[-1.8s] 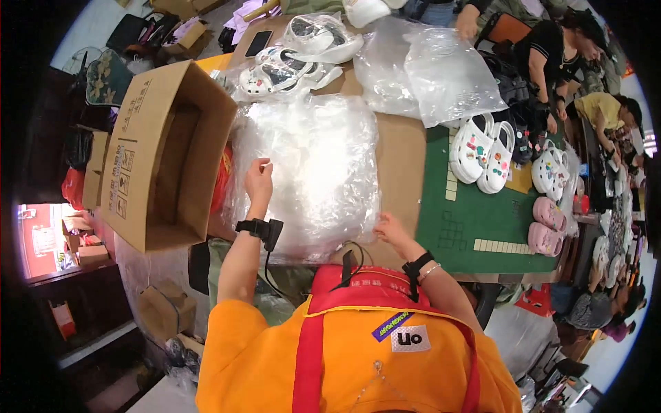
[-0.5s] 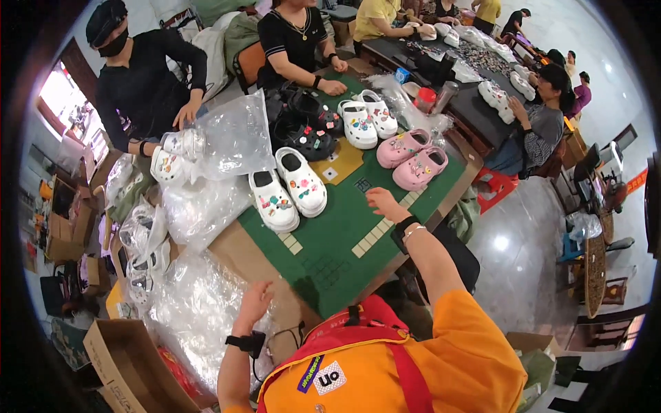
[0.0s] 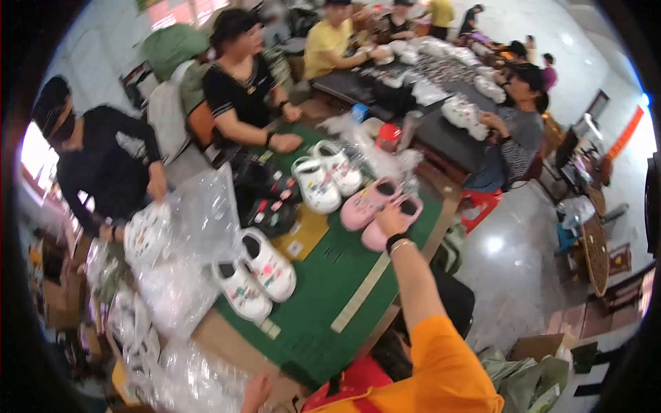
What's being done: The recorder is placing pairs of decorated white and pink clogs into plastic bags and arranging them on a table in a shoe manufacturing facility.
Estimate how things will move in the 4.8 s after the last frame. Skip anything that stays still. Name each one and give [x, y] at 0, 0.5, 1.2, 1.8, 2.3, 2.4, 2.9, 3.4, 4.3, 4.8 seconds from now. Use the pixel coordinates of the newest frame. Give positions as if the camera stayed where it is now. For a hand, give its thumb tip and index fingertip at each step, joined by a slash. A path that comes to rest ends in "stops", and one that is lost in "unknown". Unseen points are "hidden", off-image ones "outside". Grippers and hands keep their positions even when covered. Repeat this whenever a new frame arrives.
pink clog with charms: [393, 224] [390, 224] [334, 315] [320, 331] [315, 330] [308, 334] [277, 349] [279, 349] stops
pink clog with charms: [369, 203] [369, 203] [340, 280] [334, 296] [332, 297] [329, 304] [312, 343] [318, 341] stops
left hand: [271, 384]/[268, 375] [267, 384]/[266, 375] [272, 375]/[268, 370] [280, 374]/[277, 365] [267, 385]/[263, 376] [269, 385]/[264, 376] [281, 372]/[262, 351] [298, 390]/[296, 376] [300, 379]/[288, 362] [310, 371]/[290, 354]
right hand: [379, 212]/[387, 204] [376, 207]/[384, 203] [347, 307]/[344, 298] [335, 320]/[333, 309] [323, 321]/[331, 314] [318, 325]/[328, 322] [293, 360]/[304, 355] [318, 377]/[313, 361] [304, 363]/[310, 344] [297, 360]/[315, 356]

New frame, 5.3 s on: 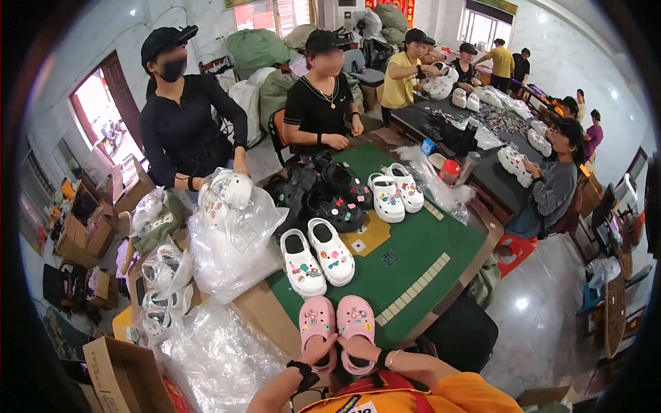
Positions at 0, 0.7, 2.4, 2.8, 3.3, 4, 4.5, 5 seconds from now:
pink clog with charms: [318, 329] [284, 343] [281, 342] [282, 340] [282, 341] [284, 344] [278, 345] [278, 345]
pink clog with charms: [356, 330] [319, 344] [312, 331] [315, 329] [318, 332] [318, 330] [303, 330] [305, 332]
left hand: [335, 337]/[328, 344] [302, 359]/[296, 355] [300, 350]/[295, 342] [303, 357]/[300, 358] [307, 358]/[304, 360] [295, 363]/[287, 355] [276, 372]/[266, 359] [222, 375]/[224, 377]
right hand: [342, 346]/[343, 344] [307, 368]/[315, 366] [317, 350]/[318, 348] [319, 352]/[322, 351] [326, 353]/[325, 352] [341, 347]/[342, 333] [326, 346]/[327, 332] [327, 350]/[324, 340]

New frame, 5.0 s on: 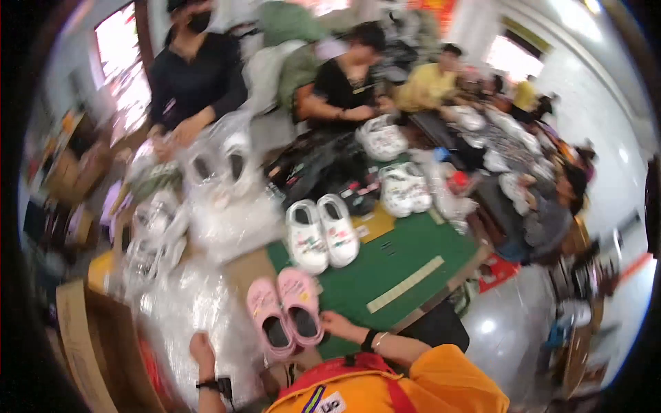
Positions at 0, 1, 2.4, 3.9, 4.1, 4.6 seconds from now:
clear plastic bag: [196, 325] [221, 314] [220, 313] [221, 313] [215, 314] [219, 306]
left hand: [203, 336]/[204, 339] [256, 328]/[246, 315] [264, 331]/[257, 325] [271, 327]/[258, 323] [266, 322]/[254, 318] [279, 327]/[272, 315]
right hand: [316, 326]/[315, 316] [309, 328]/[307, 318] [309, 327]/[307, 318] [316, 308]/[312, 299] [313, 315]/[300, 302] [336, 384]/[324, 391]

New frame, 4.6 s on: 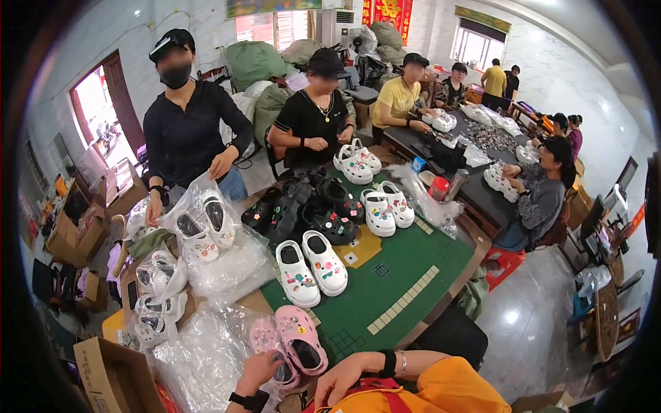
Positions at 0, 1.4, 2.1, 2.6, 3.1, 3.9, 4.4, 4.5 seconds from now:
clear plastic bag: [222, 351] [227, 357] [226, 360] [225, 362] [226, 364] [232, 346] stops
left hand: [281, 363]/[274, 354] [293, 374]/[289, 368] [287, 363]/[288, 357] [291, 370]/[287, 368] [294, 372]/[291, 366] [280, 367]/[281, 362] [283, 367]/[285, 361] [285, 365]/[286, 359]
right hand: [330, 408]/outside [319, 330]/[317, 314] [307, 366]/[302, 355] [291, 360]/[287, 340] [289, 356]/[273, 340] [298, 345]/[302, 344] stops

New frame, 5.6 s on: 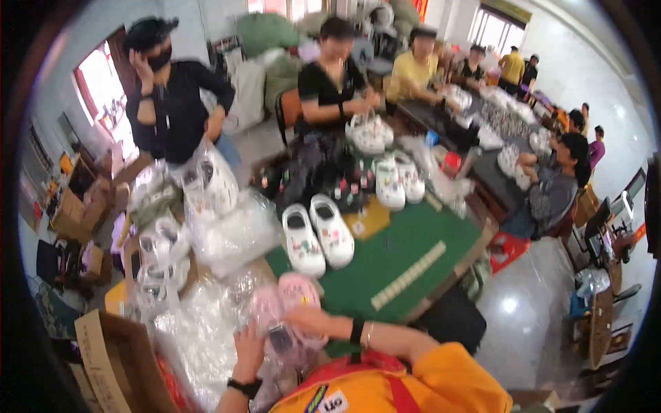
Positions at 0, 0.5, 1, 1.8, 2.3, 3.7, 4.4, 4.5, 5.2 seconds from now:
pink clog with charms: [274, 325] [274, 325] [274, 325] [274, 325] [274, 325] [274, 325] [274, 315] [273, 319] [311, 306]
pink clog with charms: [303, 309] [303, 309] [303, 309] [303, 309] [303, 309] [303, 309] [307, 309] [305, 312] [345, 323]
clear plastic bag: [243, 325] [245, 326] [253, 316] [215, 333] [215, 333] [215, 333] [215, 333] [215, 333] hidden
left hand: [260, 340]/[266, 334] [245, 344]/[253, 332] [193, 323]/[183, 308] [192, 373]/[193, 361] [219, 347]/[207, 326] [310, 342]/[307, 336] [294, 318]/[291, 329] [292, 323]/[290, 333] [319, 327]/[317, 316]
right hand: [295, 323]/[284, 319] [297, 327]/[292, 323] [298, 280]/[280, 270] [310, 331]/[305, 320] [316, 301]/[317, 277] [338, 298]/[340, 271] [320, 330]/[319, 305] [321, 320]/[323, 306] [373, 287]/[363, 289]

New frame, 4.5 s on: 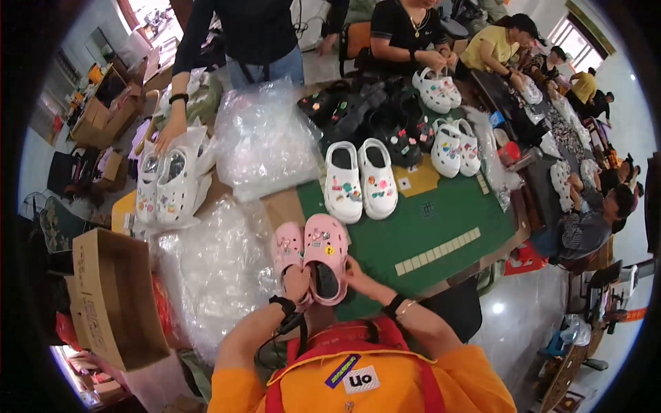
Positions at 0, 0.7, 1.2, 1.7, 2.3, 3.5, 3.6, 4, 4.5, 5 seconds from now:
pink clog with charms: [290, 258] [335, 255] [343, 253] [341, 256] [346, 251] [281, 262] stops
pink clog with charms: [326, 258] [363, 281] [357, 288] [354, 290] [369, 283] [317, 249] stops
left hand: [309, 267]/[303, 276] [337, 280]/[338, 267] [328, 285]/[326, 272] [307, 273]/[300, 257] [343, 277]/[346, 268] [237, 309]/[237, 304] [235, 308]/[235, 305] [170, 293]/[170, 283] [234, 294]/[228, 273] [238, 300]/[231, 283]
right hand: [341, 273]/[346, 257] [405, 254]/[393, 251] [372, 260]/[376, 250] [389, 269]/[394, 266] [408, 259]/[393, 259] [331, 292]/[331, 288] [329, 291]/[329, 287] [329, 293]/[328, 286] [327, 286]/[327, 281] [344, 286]/[345, 280]

